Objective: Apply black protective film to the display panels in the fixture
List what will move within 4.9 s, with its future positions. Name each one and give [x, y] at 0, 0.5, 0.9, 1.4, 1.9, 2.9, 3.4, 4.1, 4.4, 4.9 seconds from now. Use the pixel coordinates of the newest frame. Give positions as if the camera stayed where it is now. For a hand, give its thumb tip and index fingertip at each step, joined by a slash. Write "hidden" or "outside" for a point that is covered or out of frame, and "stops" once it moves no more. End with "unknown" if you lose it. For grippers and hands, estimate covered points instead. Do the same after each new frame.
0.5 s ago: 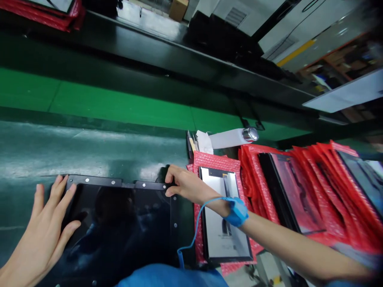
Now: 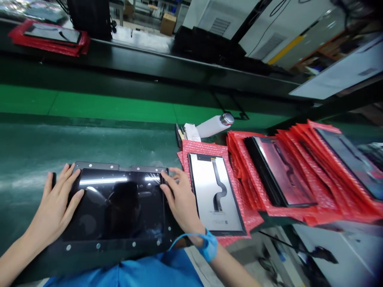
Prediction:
glossy black display panel: [116, 204] [116, 204] [122, 209] [124, 209] [115, 206] [123, 209] [122, 206] [121, 205] [122, 205] [117, 211]
left hand: [80, 192]/[82, 169] [82, 191]/[81, 170] [83, 192]/[83, 173] [82, 190]/[87, 170] [64, 228]/[76, 195] [75, 229]/[84, 189] [75, 230]/[84, 189] [64, 227]/[85, 189] [70, 222]/[84, 190] [69, 217]/[76, 190]
right hand: [163, 183]/[161, 171] [160, 192]/[157, 178] [157, 194]/[155, 177] [156, 195]/[155, 178] [168, 226]/[167, 199] [158, 226]/[162, 193] [158, 225]/[161, 192] [156, 222]/[162, 194] [159, 218]/[162, 191] [125, 176]/[119, 166]

